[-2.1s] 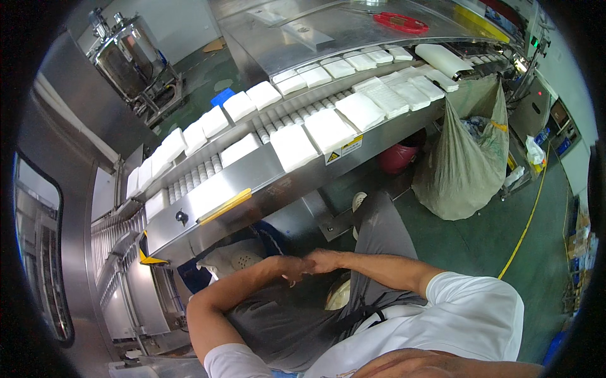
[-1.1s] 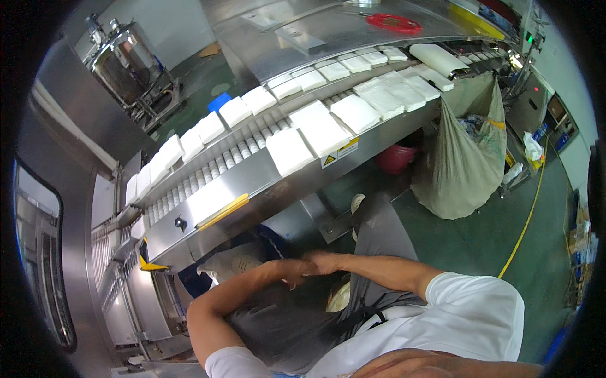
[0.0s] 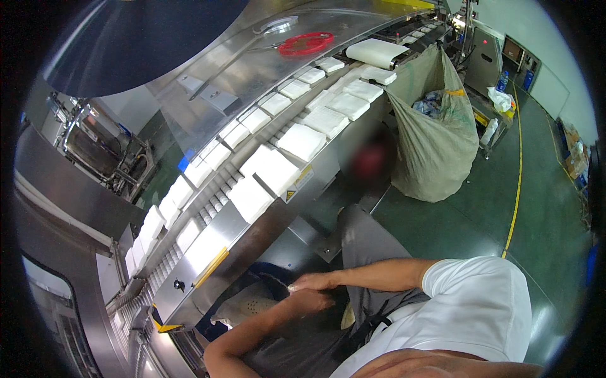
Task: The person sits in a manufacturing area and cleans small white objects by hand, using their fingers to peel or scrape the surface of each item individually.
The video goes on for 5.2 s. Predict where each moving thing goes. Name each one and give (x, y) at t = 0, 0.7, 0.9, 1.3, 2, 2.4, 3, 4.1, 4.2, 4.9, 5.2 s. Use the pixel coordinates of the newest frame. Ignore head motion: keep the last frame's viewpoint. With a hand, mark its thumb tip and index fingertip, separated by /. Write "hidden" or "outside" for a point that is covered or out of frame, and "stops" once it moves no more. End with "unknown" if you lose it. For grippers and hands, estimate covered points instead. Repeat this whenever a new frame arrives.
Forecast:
left hand: (323, 314)/(338, 304) (357, 307)/(356, 304) (355, 309)/(354, 305) (359, 303)/(362, 300) (355, 304)/(359, 300) (356, 306)/(358, 303) (351, 310)/(356, 305) (345, 306)/(349, 303) stops
right hand: (292, 288)/(291, 296) (299, 292)/(300, 302) (298, 295)/(292, 306) (302, 293)/(306, 300) (308, 284)/(301, 298) (304, 297)/(295, 305) (299, 301)/(293, 307) (304, 292)/(279, 310) (304, 296)/(288, 309) (304, 295)/(294, 303) (301, 293)/(283, 307)

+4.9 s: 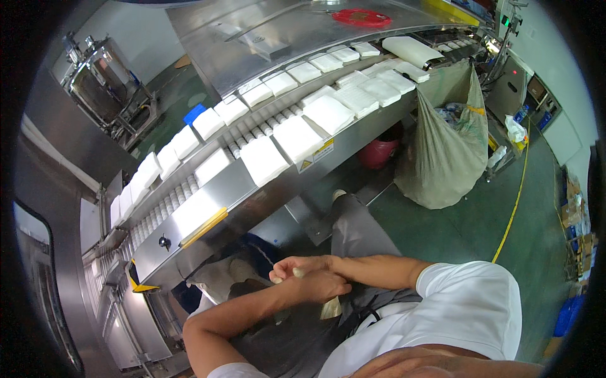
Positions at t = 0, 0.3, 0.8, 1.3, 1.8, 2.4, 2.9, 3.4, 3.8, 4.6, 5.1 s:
left hand: (337, 293)/(340, 290) (335, 295)/(337, 292) (334, 290)/(339, 287) (310, 284)/(318, 279) (307, 284)/(311, 279) (300, 289)/(309, 283) (301, 288)/(312, 282) (300, 289)/(312, 278) (300, 288)/(313, 279) (303, 285)/(314, 278) (307, 284)/(311, 279)
right hand: (300, 273)/(285, 280) (298, 271)/(274, 282) (294, 270)/(284, 276) (278, 264)/(279, 273) (281, 265)/(280, 274) (279, 266)/(278, 273) (283, 273)/(282, 275) (284, 266)/(289, 274) (291, 273)/(295, 274) (295, 275)/(299, 277) (286, 261)/(283, 270)

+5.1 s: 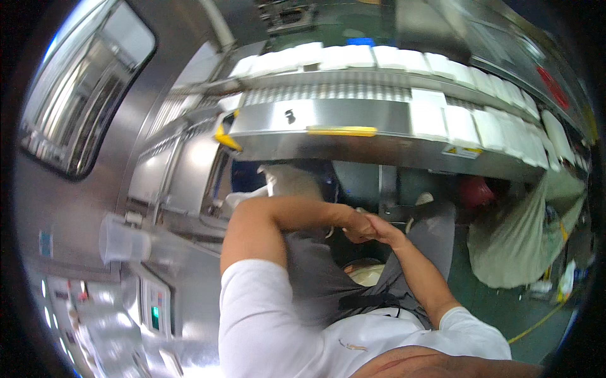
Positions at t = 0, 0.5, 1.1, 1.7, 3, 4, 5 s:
left hand: (358, 244)/(363, 243) (350, 242)/(364, 244) (347, 241)/(353, 243) (347, 236)/(351, 240) (342, 252)/(359, 241) (352, 252)/(348, 250) (346, 252)/(344, 243)
right hand: (361, 213)/(350, 218) (363, 210)/(348, 219) (362, 208)/(344, 214) (355, 213)/(343, 222) (358, 212)/(345, 216) (363, 207)/(343, 231) (355, 208)/(340, 229)

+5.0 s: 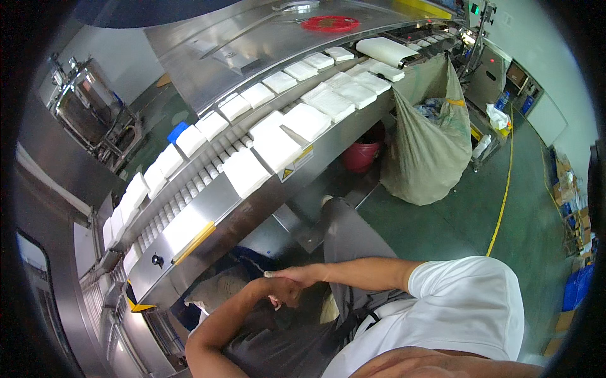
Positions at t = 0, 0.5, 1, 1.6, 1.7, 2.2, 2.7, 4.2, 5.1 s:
left hand: (297, 308)/(290, 303) (304, 301)/(293, 304) (295, 311)/(292, 303) (295, 300)/(295, 302) (294, 300)/(295, 302) (293, 302)/(292, 304) (287, 302)/(289, 303) stops
right hand: (268, 276)/(274, 299) (270, 277)/(272, 297) (274, 277)/(271, 290) (273, 278)/(270, 291) (273, 278)/(270, 289) (272, 278)/(269, 290) (273, 277)/(272, 289) (272, 274)/(269, 284) (273, 277)/(269, 285)

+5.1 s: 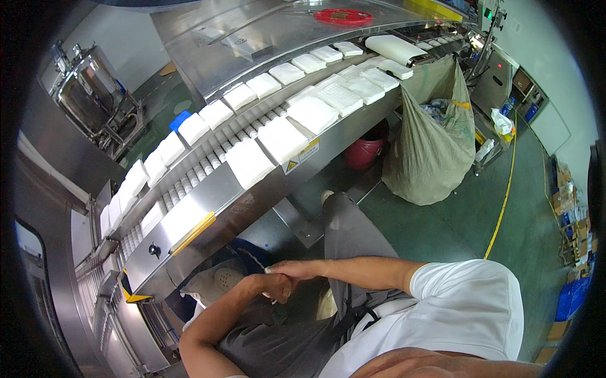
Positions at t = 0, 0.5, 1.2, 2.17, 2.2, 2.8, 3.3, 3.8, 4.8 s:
left hand: (283, 301)/(284, 298) (283, 301)/(279, 300) (288, 293)/(286, 291) (314, 249)/(313, 243) (313, 247)/(312, 241) (310, 246)/(309, 241) (302, 248)/(300, 245) (257, 280)/(252, 267) (249, 288)/(238, 276)
right hand: (271, 271)/(267, 279) (286, 284)/(283, 283) (298, 302)/(303, 295) (269, 305)/(264, 298) (269, 302)/(265, 296) (285, 300)/(274, 296) (297, 294)/(277, 285) (306, 219)/(301, 210) (306, 303)/(308, 297)

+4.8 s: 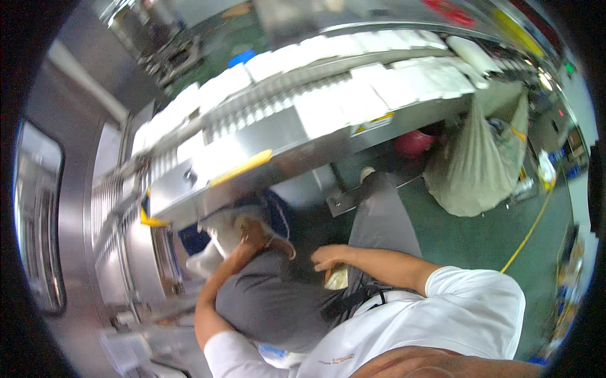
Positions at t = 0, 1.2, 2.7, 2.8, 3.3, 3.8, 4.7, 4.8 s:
left hand: (269, 236)/(262, 222) (257, 232)/(252, 232) (259, 235)/(256, 229) (259, 233)/(257, 229) (259, 230)/(257, 227) (261, 233)/(256, 225) stops

